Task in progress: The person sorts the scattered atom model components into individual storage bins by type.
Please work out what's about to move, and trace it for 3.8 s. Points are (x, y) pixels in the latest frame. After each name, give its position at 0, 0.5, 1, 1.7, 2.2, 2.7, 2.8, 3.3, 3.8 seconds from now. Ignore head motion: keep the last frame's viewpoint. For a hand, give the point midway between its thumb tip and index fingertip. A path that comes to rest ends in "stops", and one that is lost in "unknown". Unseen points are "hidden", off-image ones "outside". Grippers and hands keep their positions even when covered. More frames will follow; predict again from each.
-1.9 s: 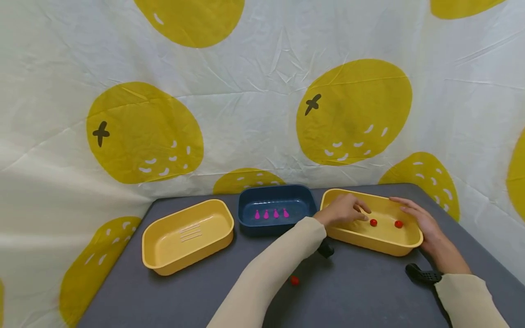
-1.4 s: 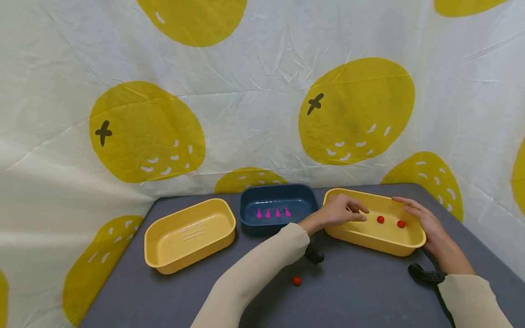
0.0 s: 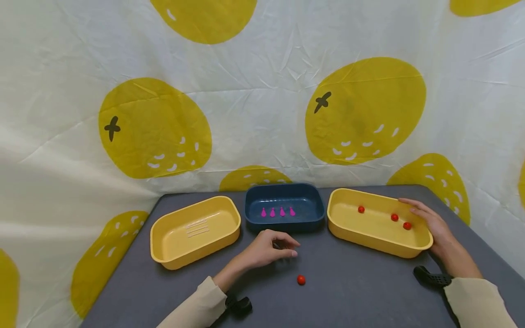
left hand: (304, 251) (302, 259) (302, 266) (302, 271) (303, 273) (303, 274) (303, 275) (307, 279) (308, 281)

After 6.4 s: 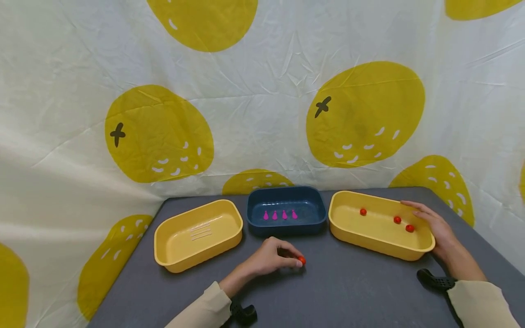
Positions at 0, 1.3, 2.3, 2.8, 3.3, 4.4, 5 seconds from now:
small red atom ball: (303, 261) (315, 234) (343, 218) (360, 213) (375, 213) (378, 222) (378, 224)
left hand: (308, 264) (321, 236) (349, 219) (366, 215) (381, 215) (385, 223) (383, 226)

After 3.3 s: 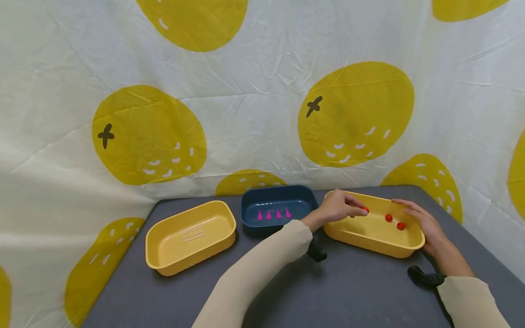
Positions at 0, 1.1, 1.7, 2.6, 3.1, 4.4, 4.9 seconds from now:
small red atom ball: (366, 210) (369, 219) (369, 221) (371, 222) (364, 211) stops
left hand: (372, 213) (376, 221) (375, 224) (378, 225) (377, 222) (355, 226) (315, 244)

